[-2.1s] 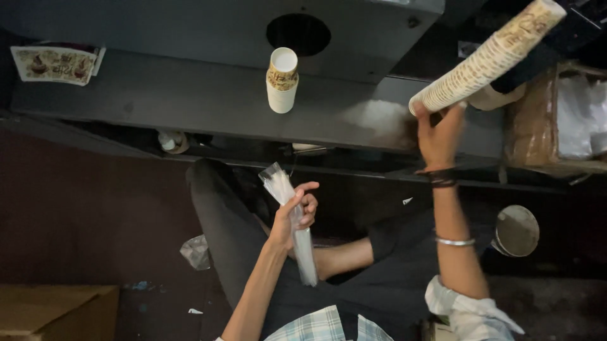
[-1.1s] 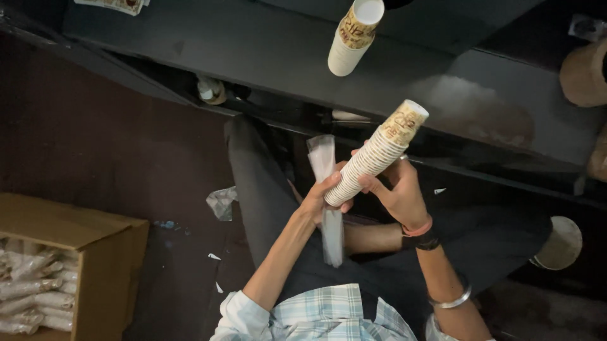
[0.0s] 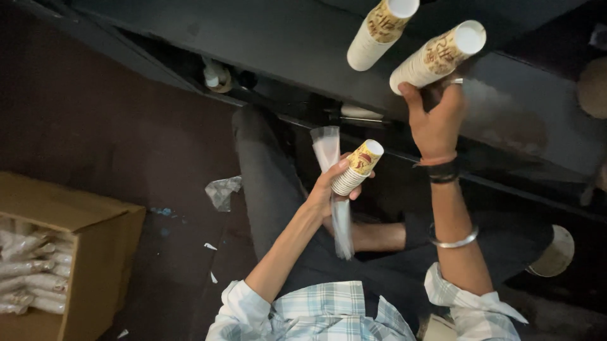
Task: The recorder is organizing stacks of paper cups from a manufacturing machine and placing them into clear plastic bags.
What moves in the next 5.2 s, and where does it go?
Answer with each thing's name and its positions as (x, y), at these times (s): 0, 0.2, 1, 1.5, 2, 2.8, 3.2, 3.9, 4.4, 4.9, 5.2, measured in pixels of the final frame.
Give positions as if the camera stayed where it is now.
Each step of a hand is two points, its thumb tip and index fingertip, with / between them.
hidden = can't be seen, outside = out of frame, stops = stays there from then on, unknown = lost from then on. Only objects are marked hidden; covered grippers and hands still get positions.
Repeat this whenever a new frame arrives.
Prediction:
tall stack of printed paper cups: (434, 59) (432, 49) (414, 41) (416, 39) (416, 39) (416, 39) (435, 65) (429, 74) stops
stack of printed paper cups: (358, 169) (357, 167) (356, 167) (354, 167) (409, 155) (522, 73) stops
short stack of printed paper cups: hidden hidden hidden hidden hidden hidden hidden (454, 87) (457, 95) (471, 148) (461, 154)
right hand: (403, 88)/(435, 64) (390, 82)/(416, 71) (424, 41)/(463, 3) (365, 155)/(369, 126) (381, 164)/(403, 138) (408, 55)/(446, 11) (419, 79)/(447, 56) (421, 100)/(449, 99) (429, 106)/(458, 86) (431, 148)/(491, 129) (433, 151)/(486, 134)

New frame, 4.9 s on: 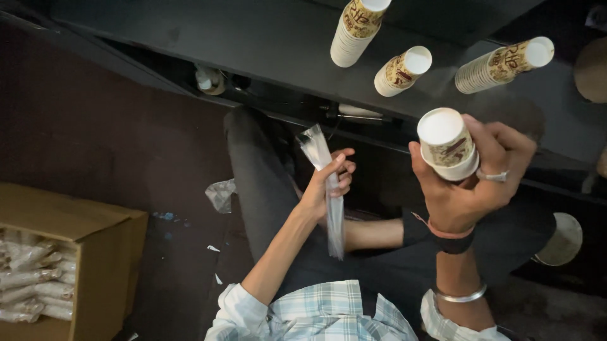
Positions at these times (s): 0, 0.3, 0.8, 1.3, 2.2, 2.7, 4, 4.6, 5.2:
bundle of clear plastic bags: (333, 189) (332, 189) (333, 188) (332, 188) (331, 188) (331, 188) (329, 195) (352, 205) (343, 196)
tall stack of printed paper cups: (401, 72) (401, 72) (401, 72) (401, 72) (401, 72) (401, 72) (419, 63) (421, 58) (421, 58)
short stack of printed paper cups: (448, 144) (439, 151) (432, 176) (427, 183) (423, 169) (434, 168) hidden hidden hidden
left hand: (340, 156)/(352, 152) (340, 156)/(350, 151) (341, 155)/(351, 151) (341, 155)/(351, 151) (339, 154)/(349, 150) (339, 155)/(350, 151) (337, 156)/(348, 154) (366, 208)/(370, 171) (346, 199)/(352, 190)
right hand: (409, 145)/(466, 124) (412, 148)/(461, 129) (420, 212)/(404, 158) (423, 220)/(394, 168) (385, 181)/(417, 152) (393, 176)/(428, 147) (379, 92)/(407, 74) (361, 195)/(358, 192) (364, 188)/(359, 186)

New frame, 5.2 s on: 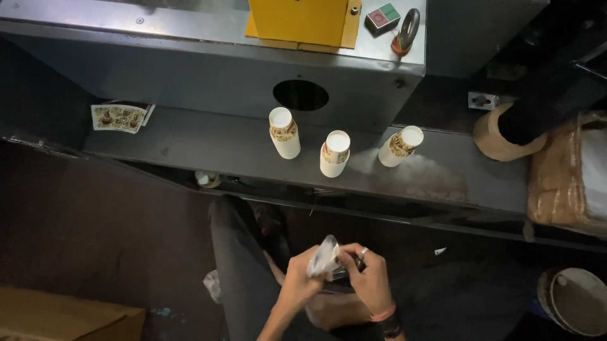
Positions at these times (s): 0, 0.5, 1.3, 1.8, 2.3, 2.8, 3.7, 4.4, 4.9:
bundle of clear plastic bags: (322, 262) (304, 252) (325, 301) (314, 214) (319, 243) (293, 253) (160, 333) (276, 250) (274, 250)
tall stack of printed paper cups: (334, 154) (334, 154) (334, 154) (334, 154) (334, 218) (309, 295) hidden hidden hidden
single clear plastic bag: hidden (321, 289) (338, 294) (416, 244) (337, 222) (312, 288) hidden hidden hidden
left hand: (325, 266)/(330, 256) (330, 257)/(336, 250) (335, 300)/(338, 284) (338, 198)/(347, 195) (321, 206)/(326, 204) (316, 265)/(318, 264) (166, 310)/(185, 292) (257, 208)/(265, 203) (257, 212)/(264, 209)
right hand: (340, 253)/(337, 252) (351, 242)/(337, 240) (340, 307)/(330, 300) (364, 182)/(362, 176) (347, 191)/(348, 182) (337, 245)/(326, 256) (305, 301)/(292, 273) (287, 283)/(285, 274) (282, 280)/(283, 275)

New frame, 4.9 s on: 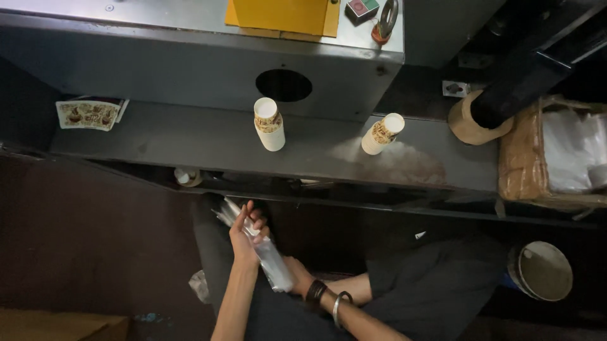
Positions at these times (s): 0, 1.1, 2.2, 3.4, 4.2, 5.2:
right hand: (270, 276)/(271, 270) (275, 288)/(278, 283) (263, 272)/(264, 268) (277, 267)/(272, 266) (265, 259)/(263, 255) (264, 261)/(260, 253)

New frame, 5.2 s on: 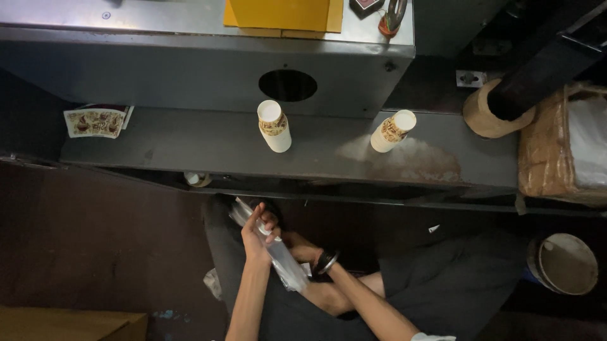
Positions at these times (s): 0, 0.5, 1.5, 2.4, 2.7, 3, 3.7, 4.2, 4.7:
right hand: (276, 256)/(272, 248) (274, 256)/(270, 243) (277, 252)/(272, 242) (278, 255)/(275, 249) (277, 254)/(274, 248) (277, 254)/(277, 252) (277, 252)/(276, 246) (282, 258)/(281, 257) (284, 250)/(286, 251)

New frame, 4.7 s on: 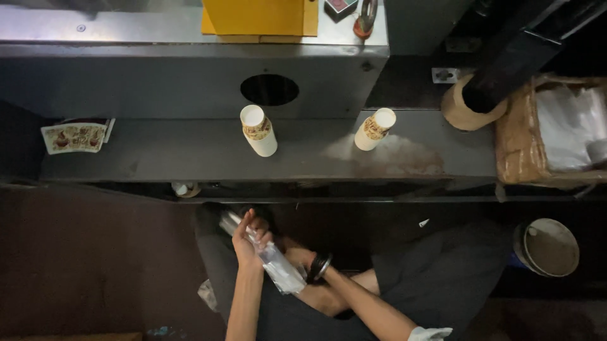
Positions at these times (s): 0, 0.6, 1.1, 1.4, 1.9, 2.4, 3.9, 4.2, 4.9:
bundle of clear plastic bags: (267, 253) (266, 252) (270, 250) (271, 246) (275, 224) (272, 235) (280, 247) (272, 242) (274, 243)
tall stack of printed paper cups: hidden hidden hidden hidden hidden outside (354, 130) (306, 123) (295, 126)
short stack of printed paper cups: hidden hidden hidden hidden hidden hidden (294, 216) (275, 206) (277, 207)
left hand: (246, 216)/(250, 213) (246, 215)/(251, 213) (248, 212)/(253, 214) (250, 208)/(256, 208) (254, 191)/(260, 190) (254, 203)/(260, 195) (282, 228)/(298, 195) (261, 217)/(277, 191) (261, 216)/(278, 192)
right hand: (278, 257)/(281, 258) (293, 223)/(292, 237) (381, 244)/(376, 244) outside unknown

